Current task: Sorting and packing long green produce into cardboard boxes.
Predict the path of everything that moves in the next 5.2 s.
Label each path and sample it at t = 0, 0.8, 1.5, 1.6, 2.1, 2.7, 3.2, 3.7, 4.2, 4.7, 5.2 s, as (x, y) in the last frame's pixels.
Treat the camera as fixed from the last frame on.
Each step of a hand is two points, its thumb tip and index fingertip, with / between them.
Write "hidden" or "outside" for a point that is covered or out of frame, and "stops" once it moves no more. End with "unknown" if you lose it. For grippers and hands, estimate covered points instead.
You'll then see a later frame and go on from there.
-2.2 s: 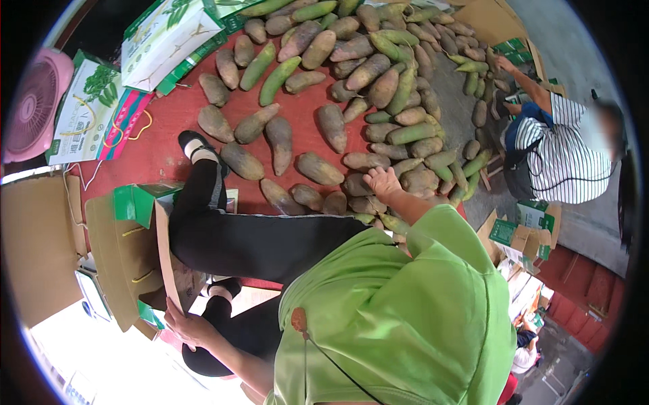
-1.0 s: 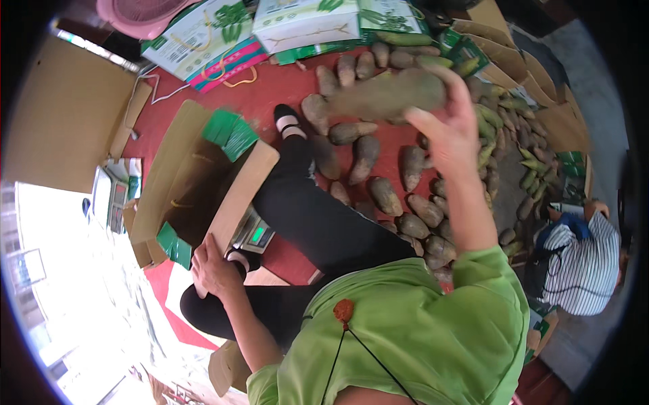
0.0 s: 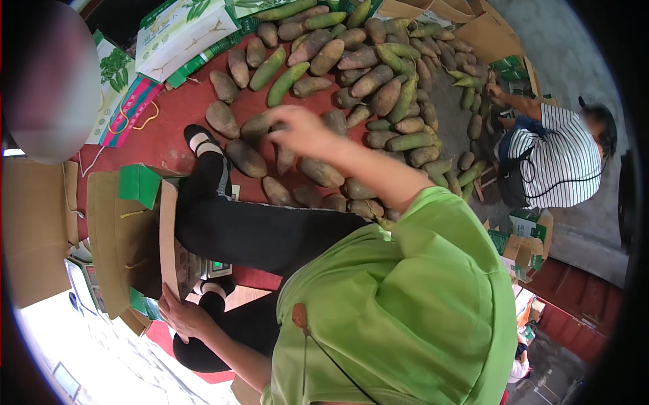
cardboard box with green flaps: (137, 243) (138, 241) (146, 248) (145, 254) (145, 254) (143, 250) (143, 241) (138, 243) (140, 242) (144, 241) (145, 247)
plump brownish radish: (409, 178) (406, 177) (407, 171) (399, 168) (158, 179) hidden hidden hidden hidden hidden hidden
long green radish: (410, 142) (410, 142) (410, 142) (410, 142) (410, 142) (410, 142) (410, 142) (410, 142) (410, 142) (410, 142) (400, 112)
right hand: (272, 135)/(269, 122) (420, 171)/(427, 171) (413, 163)/(417, 156) (404, 159)/(408, 148) (267, 105)/(260, 72) (132, 263)/(112, 247) (303, 143)/(304, 137) (381, 174)/(385, 170) (394, 150)/(387, 139) (398, 153)/(391, 149) (403, 140)/(395, 128)

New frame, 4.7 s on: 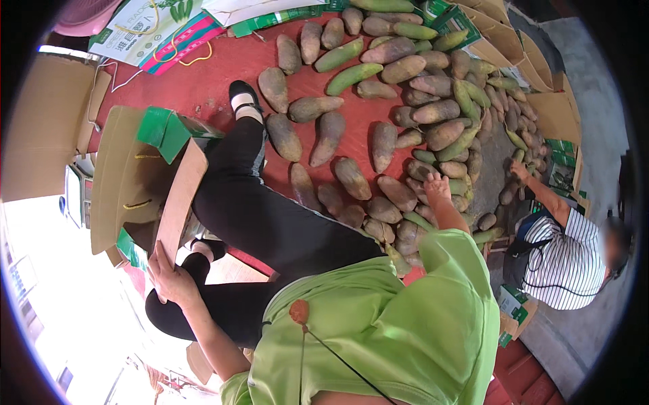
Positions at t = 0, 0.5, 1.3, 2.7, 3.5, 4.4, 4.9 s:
cardboard box with green flaps: (152, 187) (151, 195) (148, 204) (145, 190) (143, 181) (154, 203) (148, 210)
long green radish: (455, 186) (450, 156) (211, 72) hidden hidden hidden hidden
green radish with thin root: hidden hidden hidden (397, 260) (397, 260) (404, 218) (408, 192)
left hand: (167, 265)/(157, 242) (174, 263)/(161, 242) (173, 254)/(162, 242) (162, 256)/(155, 235) (160, 262)/(153, 237) (173, 249)/(164, 232) (174, 251)/(163, 239)
right hand: (431, 191)/(427, 184) (442, 181)/(440, 167) (317, 36)/outside (421, 218)/(425, 209) (394, 245)/(396, 241) (417, 232)/(415, 229) (414, 178)/(416, 180)

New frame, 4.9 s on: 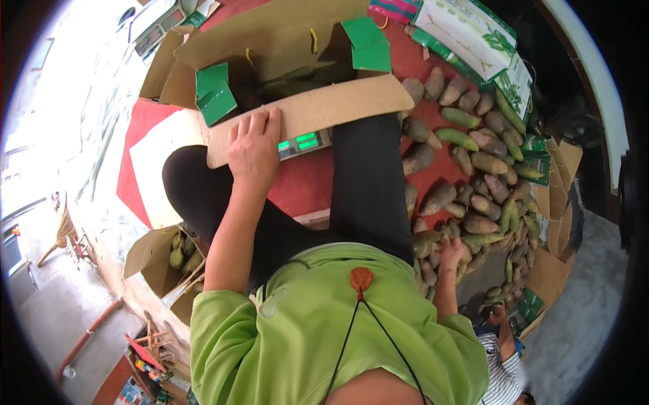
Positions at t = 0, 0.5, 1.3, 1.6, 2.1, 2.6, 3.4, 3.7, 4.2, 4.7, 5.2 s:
cardboard box with green flaps: (289, 76) (286, 75) (295, 72) (292, 74) (293, 61) (292, 59) (292, 67) (290, 70) stops
green radish with thin root: (430, 243) (465, 74) (316, 66) stops
short dark brown radish: (383, 229) (383, 229) (383, 229) (383, 229) (383, 229) hidden hidden (414, 168) (414, 34) hidden hidden
left hand: (269, 131)/(274, 111) (269, 133)/(273, 112) (260, 132)/(270, 107) (255, 129)/(267, 105) (249, 127)/(261, 106) (242, 134)/(259, 107) (265, 132)/(271, 112) (267, 131)/(272, 111) (268, 128)/(274, 107) (265, 128)/(273, 108) (262, 128)/(272, 105)
right hand: (445, 236)/(444, 239) (520, 84)/(514, 77) (441, 91)/(441, 84) (441, 184)/(441, 181) (388, 232)/(389, 229) (380, 215)/(386, 206) (371, 198)/(387, 186) (404, 178)/(421, 162) (424, 38)/(462, 6) (387, 59)/(406, 32) (401, 211)/(405, 207)

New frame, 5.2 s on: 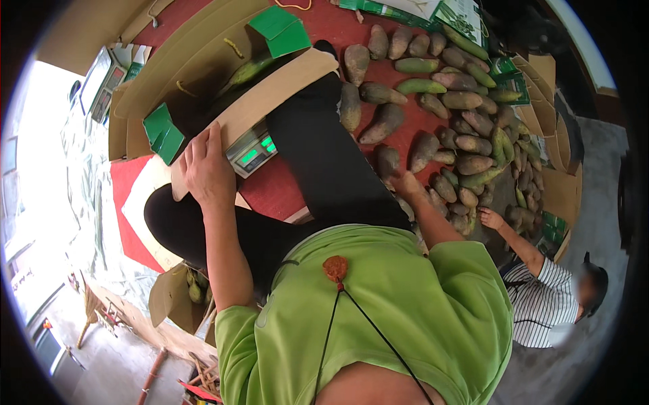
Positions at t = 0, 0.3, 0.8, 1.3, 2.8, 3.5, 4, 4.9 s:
left hand: (216, 148)/(217, 123) (287, 163)/(294, 144) (296, 171)/(294, 152) (297, 161)/(290, 138) (345, 154)/(342, 117) (265, 223)/(250, 219) (182, 231)/(152, 222) (180, 324)/(177, 316)
right hand: (391, 178)/(394, 172) (384, 181)/(386, 176) (375, 178)/(374, 175) (375, 178)/(375, 175) (376, 180)/(378, 175) (383, 180)/(383, 177) (379, 182)/(380, 178) (380, 180)/(378, 179)

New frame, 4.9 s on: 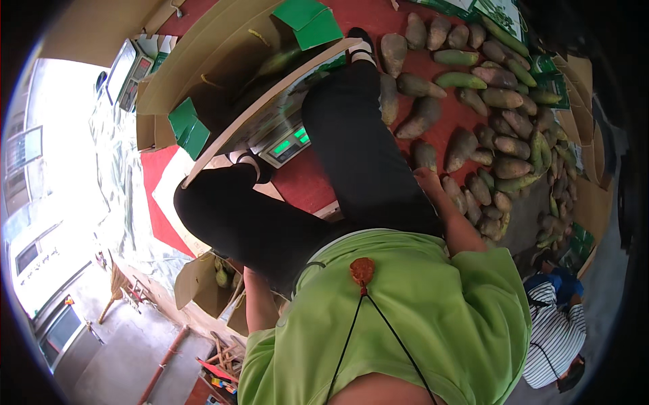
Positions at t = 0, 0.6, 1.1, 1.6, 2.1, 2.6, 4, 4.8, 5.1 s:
tapered yellow-green radish: (518, 182) (518, 182) (518, 182) (518, 182) (518, 182) (518, 182) (517, 186) (540, 154) (485, 25)
left hand: (204, 311)/(202, 303) (208, 320)/(207, 312) (204, 254)/(206, 248) (189, 236)/(192, 231) (199, 210)/(189, 197) (213, 200)/(203, 189) (217, 199)/(210, 187) (229, 163)/(213, 141) (238, 162)/(226, 145)
right hand: (415, 176)/(413, 174) (416, 172)/(416, 169) (408, 167)/(409, 162) (463, 207)/(464, 205) (440, 222)/(443, 221) (459, 196)/(461, 194) (536, 181)/(537, 181) (562, 144)/(560, 138) (566, 41)/(549, 20)

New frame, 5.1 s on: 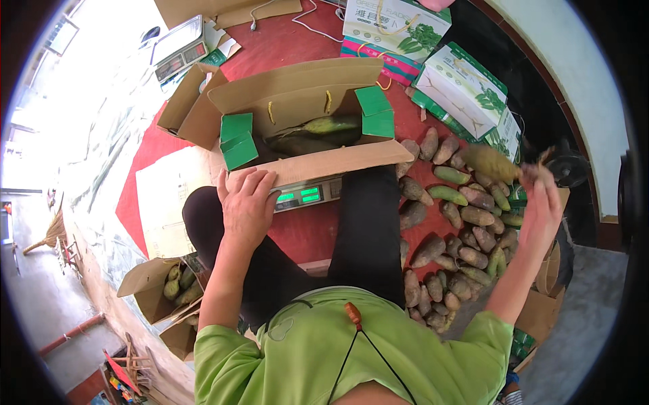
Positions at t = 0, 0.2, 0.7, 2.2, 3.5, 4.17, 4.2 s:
tapered yellow-green radish: (490, 163) (411, 108) (293, 126) stops
left hand: (274, 193)/(273, 174) (273, 191)/(271, 174) (270, 190)/(266, 173) (254, 178)/(253, 160) (248, 174)/(246, 154) (262, 183)/(262, 159) (265, 183)/(265, 158)
right hand: (540, 183)/(535, 168) (473, 93)/(460, 81) (406, 107)/(403, 95) (397, 232)/(395, 228) (439, 261)/(446, 260) (452, 264)/(446, 268) (453, 263)/(446, 267)

